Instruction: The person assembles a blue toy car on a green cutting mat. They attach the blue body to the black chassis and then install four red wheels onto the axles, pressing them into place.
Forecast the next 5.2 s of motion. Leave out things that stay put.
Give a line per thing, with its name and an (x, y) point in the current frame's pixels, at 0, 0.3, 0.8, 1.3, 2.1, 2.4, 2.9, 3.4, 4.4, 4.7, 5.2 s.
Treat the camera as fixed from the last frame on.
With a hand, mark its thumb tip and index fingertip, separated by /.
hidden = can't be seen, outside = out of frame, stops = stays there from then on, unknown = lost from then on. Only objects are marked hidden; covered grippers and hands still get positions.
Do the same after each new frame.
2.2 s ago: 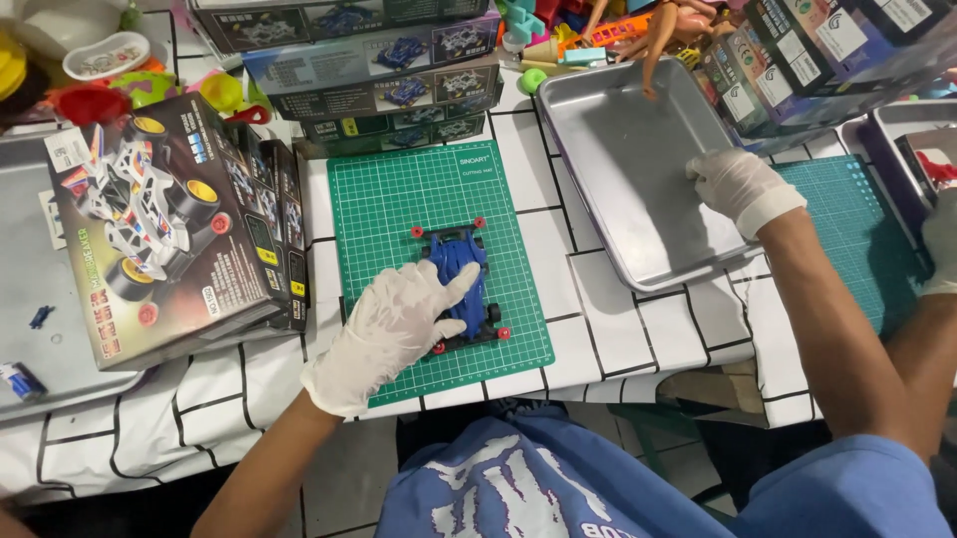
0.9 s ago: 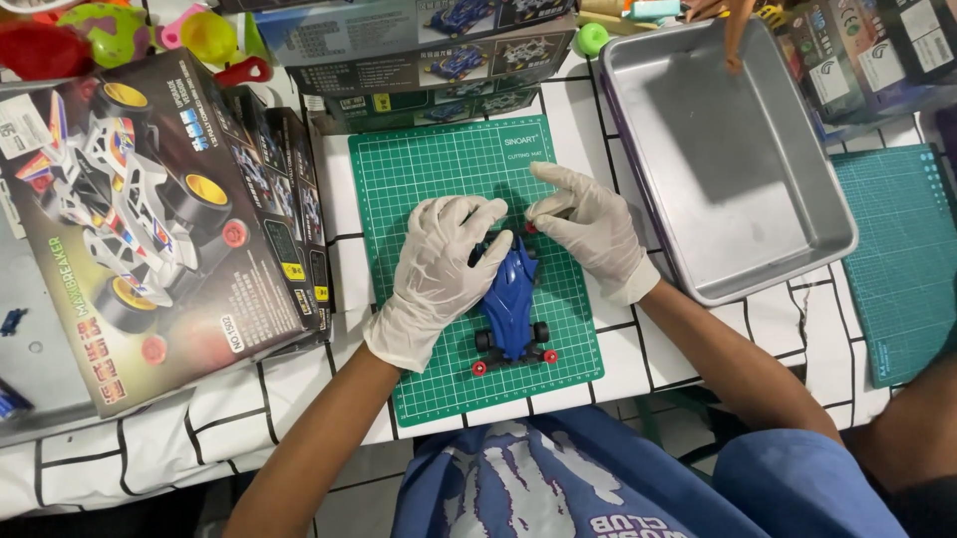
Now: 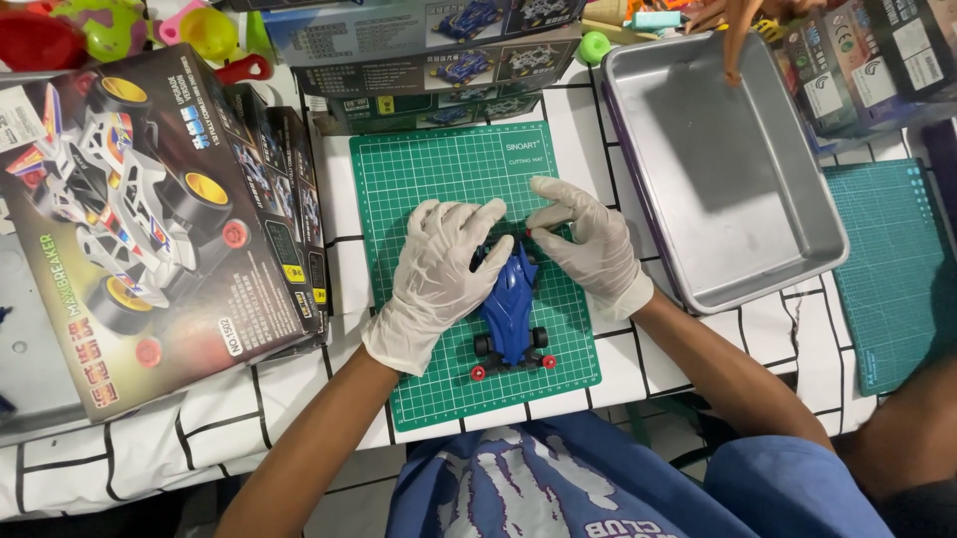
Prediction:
right hand: (528, 230)/(534, 184) (535, 234)/(546, 177) (527, 224)/(530, 190) (530, 226)/(527, 190) (529, 226)/(526, 196) (531, 227)/(528, 202) (526, 231)/(524, 201) (525, 232)/(519, 212) (542, 213)/(531, 191) (545, 208)/(524, 195) (552, 217)/(541, 208)

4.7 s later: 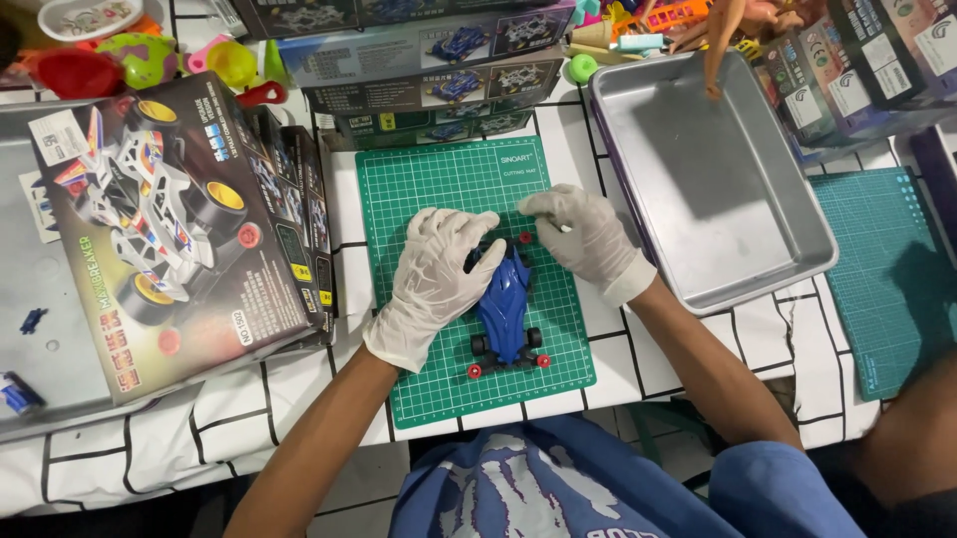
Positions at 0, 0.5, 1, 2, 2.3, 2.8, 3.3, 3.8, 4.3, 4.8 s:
right hand: (537, 217)/(517, 204) (544, 224)/(533, 216) (559, 208)/(547, 205) (535, 229)/(530, 186) (530, 230)/(527, 189) (524, 245)/(528, 204) (516, 260)/(525, 218) (518, 243)/(522, 213) (526, 239)/(518, 207) (528, 240)/(513, 199)

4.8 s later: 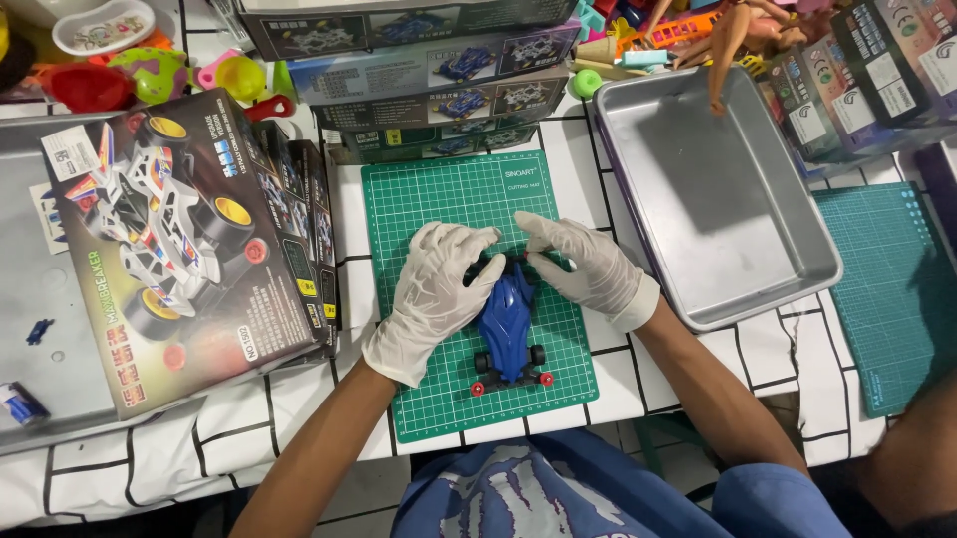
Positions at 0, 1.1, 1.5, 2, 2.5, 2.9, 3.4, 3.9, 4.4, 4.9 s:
tiny metal screw: hidden hidden hidden hidden hidden hidden hidden (550, 214) (459, 249) (456, 252)
left hand: (513, 255)/(495, 243) (514, 256)/(493, 247) (512, 258)/(495, 245) (513, 257)/(494, 248) (513, 260)/(500, 244) (510, 258)/(501, 247) (461, 230)/(472, 215) (504, 296)/(460, 208) (504, 292)/(436, 192) (507, 298)/(428, 193)
right hand: (532, 254)/(518, 214) (531, 248)/(513, 224) (534, 246)/(517, 224) (531, 244)/(518, 225) (531, 245)/(520, 220) (656, 187)/(651, 167) (683, 144)/(674, 128) (554, 231)/(545, 181) (460, 257)/(442, 219) (452, 260)/(439, 222)

